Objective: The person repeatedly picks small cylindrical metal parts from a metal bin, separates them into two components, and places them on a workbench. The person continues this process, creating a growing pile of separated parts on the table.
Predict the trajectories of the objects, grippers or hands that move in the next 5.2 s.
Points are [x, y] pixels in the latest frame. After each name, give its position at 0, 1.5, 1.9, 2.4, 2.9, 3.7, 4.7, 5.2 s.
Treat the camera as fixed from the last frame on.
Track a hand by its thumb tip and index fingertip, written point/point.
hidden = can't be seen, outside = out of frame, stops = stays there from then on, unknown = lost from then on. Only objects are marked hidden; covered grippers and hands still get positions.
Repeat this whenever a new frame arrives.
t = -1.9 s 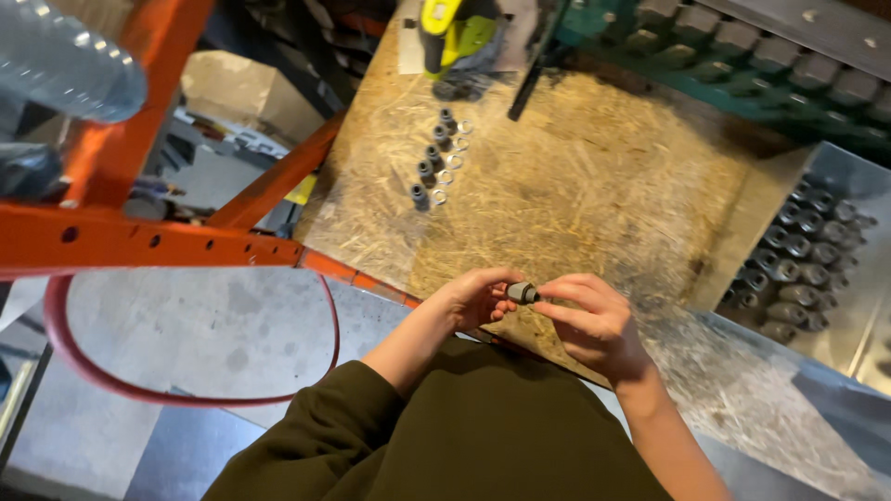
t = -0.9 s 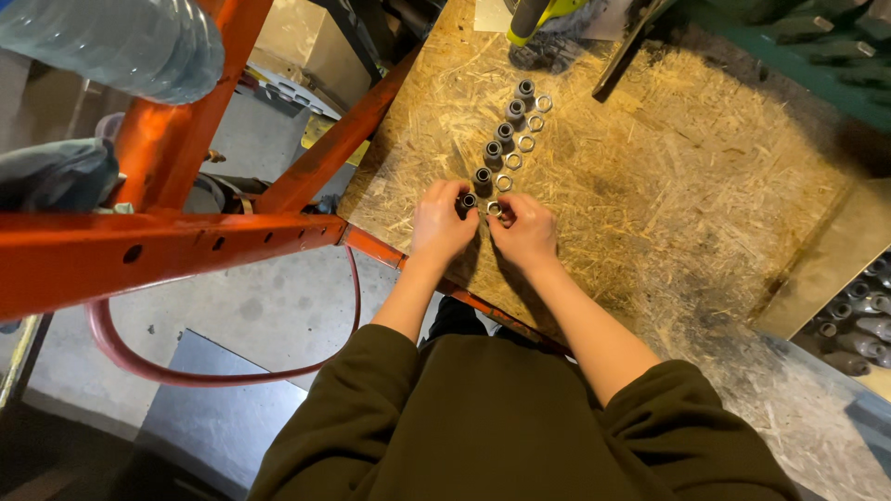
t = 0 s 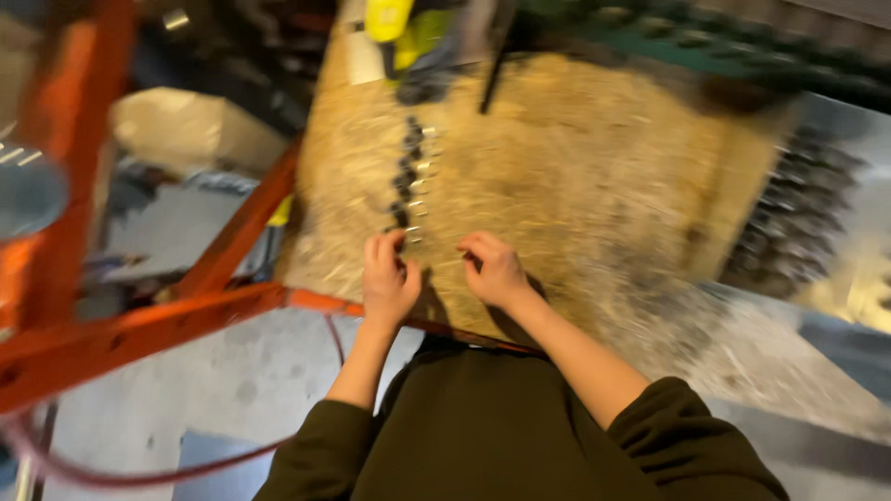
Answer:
gray threaded fitting body: hidden [839, 292] [649, 289] [595, 290] [604, 304] [608, 303] [607, 294] [612, 293]
gray domed cap: hidden [820, 291] [633, 281] [579, 286] [586, 299] [593, 303] [591, 290] [595, 291]
silver ring nut: hidden hidden [660, 294] [605, 292] [614, 308] [616, 304] [616, 296] [621, 295]
left hand: [408, 263]/[399, 235] [545, 290]/[552, 267] [629, 300]/[629, 254] [586, 306]/[583, 268] [591, 312]/[587, 282] [598, 291]/[582, 299] [600, 285]/[587, 285] [604, 319]/[601, 265]
right hand: [465, 260]/[457, 249] [816, 303]/[878, 286] [633, 305]/[666, 268] [595, 305]/[605, 283] [600, 321]/[613, 296] [609, 311]/[616, 290] [603, 301]/[617, 283] [607, 300]/[623, 281]

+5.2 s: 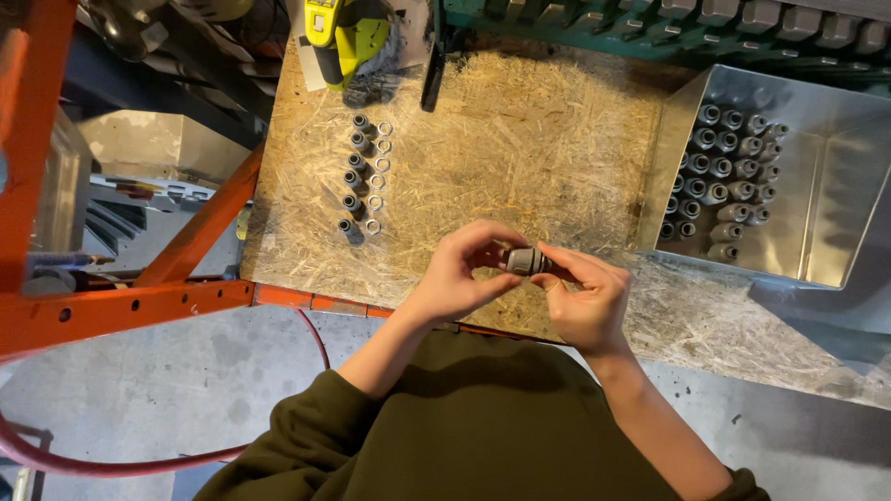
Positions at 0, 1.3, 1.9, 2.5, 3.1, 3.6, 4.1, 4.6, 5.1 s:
gray threaded fitting body: [533, 260] [533, 259] [529, 261] [524, 262] [519, 251] [510, 255] [504, 252] [507, 271] [515, 286]
gray domed cap: [518, 260] [517, 258] [516, 262] [507, 261] [409, 154] [417, 131] stops
silver ring nut: [542, 262] [543, 260] [539, 262] [533, 263] [533, 253] [523, 257] [518, 252] [522, 270] [534, 288]
left hand: [528, 286]/[523, 236] [526, 279]/[529, 238] [526, 260]/[517, 251] [515, 261]/[513, 251] [421, 169]/[411, 147] [416, 141]/[415, 125] [459, 193]/[457, 171] [507, 285]/[507, 254] [517, 305]/[515, 273]
right hand: [530, 268]/[541, 247] [532, 266]/[542, 248] [531, 266]/[539, 249] [523, 268]/[530, 251] [522, 259]/[534, 243] [512, 267]/[523, 246] [512, 262]/[521, 242] [511, 277]/[520, 256] [520, 296]/[530, 276]

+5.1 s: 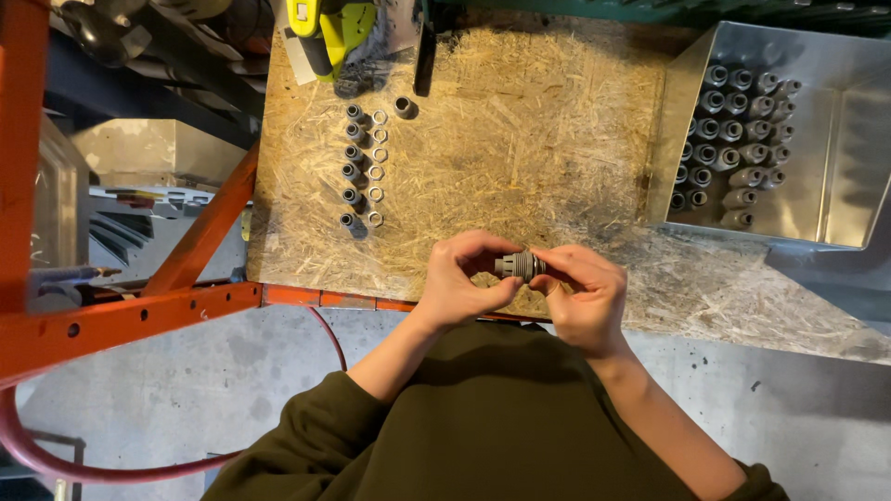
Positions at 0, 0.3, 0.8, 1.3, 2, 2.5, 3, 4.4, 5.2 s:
silver ring nut: [536, 264] [533, 268] [538, 270] [537, 271] [535, 266] [537, 261] [536, 262] [532, 251] [531, 247]
left hand: [520, 283]/[516, 250] [518, 285]/[513, 257] [522, 286]/[518, 253] [523, 286]/[520, 253] [521, 280]/[516, 246] [522, 280]/[516, 245] [520, 279]/[515, 244] [515, 261]/[513, 242] [515, 256]/[511, 240]
right hand: [522, 273]/[531, 253] [530, 275]/[530, 261] [530, 285]/[537, 257] [527, 281]/[536, 262] [526, 281]/[533, 252] [532, 270]/[532, 248] [527, 277]/[534, 250] [524, 264]/[532, 235] [523, 260]/[528, 237]

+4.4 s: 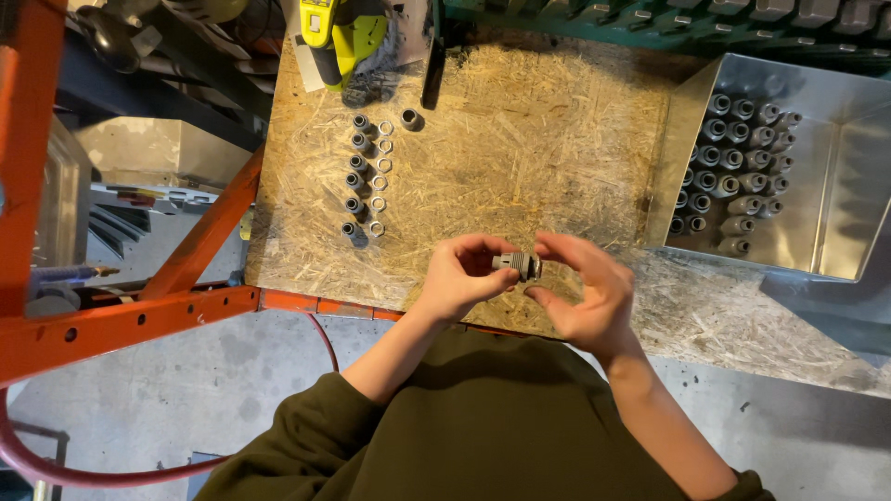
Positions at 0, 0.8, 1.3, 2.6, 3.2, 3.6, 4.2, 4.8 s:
gray threaded fitting body: [514, 264] [511, 263] [495, 243] [434, 141] [435, 138] [437, 140] [439, 137] [438, 132]
silver ring nut: [533, 267] [533, 264] [520, 265] [474, 178] [458, 144] [456, 135] stops
left hand: [516, 276]/[514, 257] [516, 271]/[512, 254] [487, 240]/[489, 242] [430, 148]/[428, 125] [430, 149]/[426, 116] [444, 210]/[441, 191] [437, 147]/[430, 120] [439, 149]/[432, 113]
right hand: [525, 280]/[535, 253] [524, 276]/[531, 254] [518, 266]/[522, 261] [472, 192]/[478, 172] [460, 159]/[462, 138] [459, 147]/[456, 132] stops

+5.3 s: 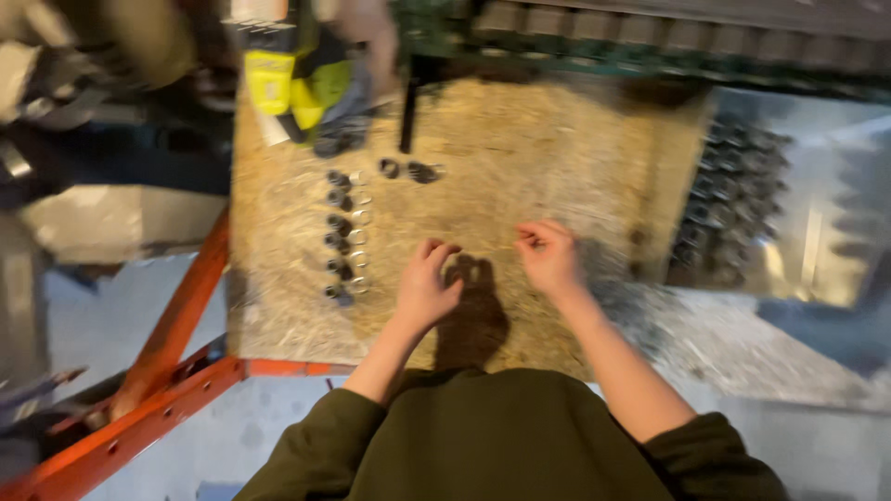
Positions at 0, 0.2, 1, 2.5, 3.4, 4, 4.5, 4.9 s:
gray threaded fitting body: [760, 235] [760, 235] [760, 234] [518, 360] stops
left hand: [460, 282]/[458, 250] [484, 289]/[487, 265] [505, 302]/[508, 280] [514, 355]/[504, 329] [522, 380]/[517, 343] [508, 336]/[502, 356] [504, 337]/[496, 360] [511, 338]/[497, 364]
right hand: [521, 239]/[517, 226] [540, 265]/[540, 242] [738, 242]/[751, 224] [512, 363]/[517, 343] [523, 357]/[534, 339] stops

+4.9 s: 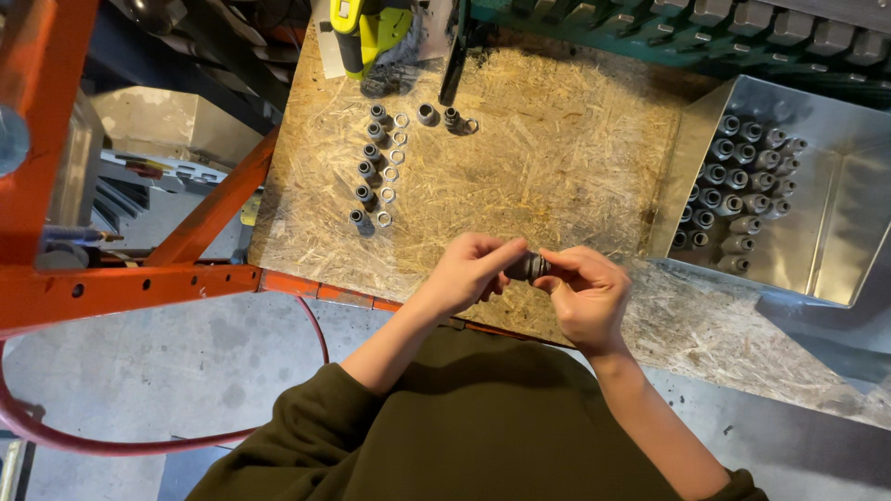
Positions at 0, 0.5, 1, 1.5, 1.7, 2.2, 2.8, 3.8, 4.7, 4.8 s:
gray domed cap: [518, 267] [520, 263] [515, 256] [513, 253] [514, 251] [467, 211] [421, 142] stops
left hand: [526, 249]/[508, 277] [527, 253]/[513, 271] [531, 274]/[523, 242] [520, 263]/[519, 214] [524, 270]/[523, 233] [485, 211]/[477, 209] [424, 153]/[415, 145] [471, 186]/[465, 159] [544, 279]/[540, 266] [544, 280]/[539, 268]
right hand: [531, 271]/[544, 253] [529, 269]/[543, 251] [528, 268]/[542, 249] [525, 267]/[539, 248] [527, 266]/[543, 247] [537, 267]/[551, 247] [551, 273]/[566, 256] [543, 263]/[556, 246] [545, 278]/[551, 265] [547, 279]/[552, 267]

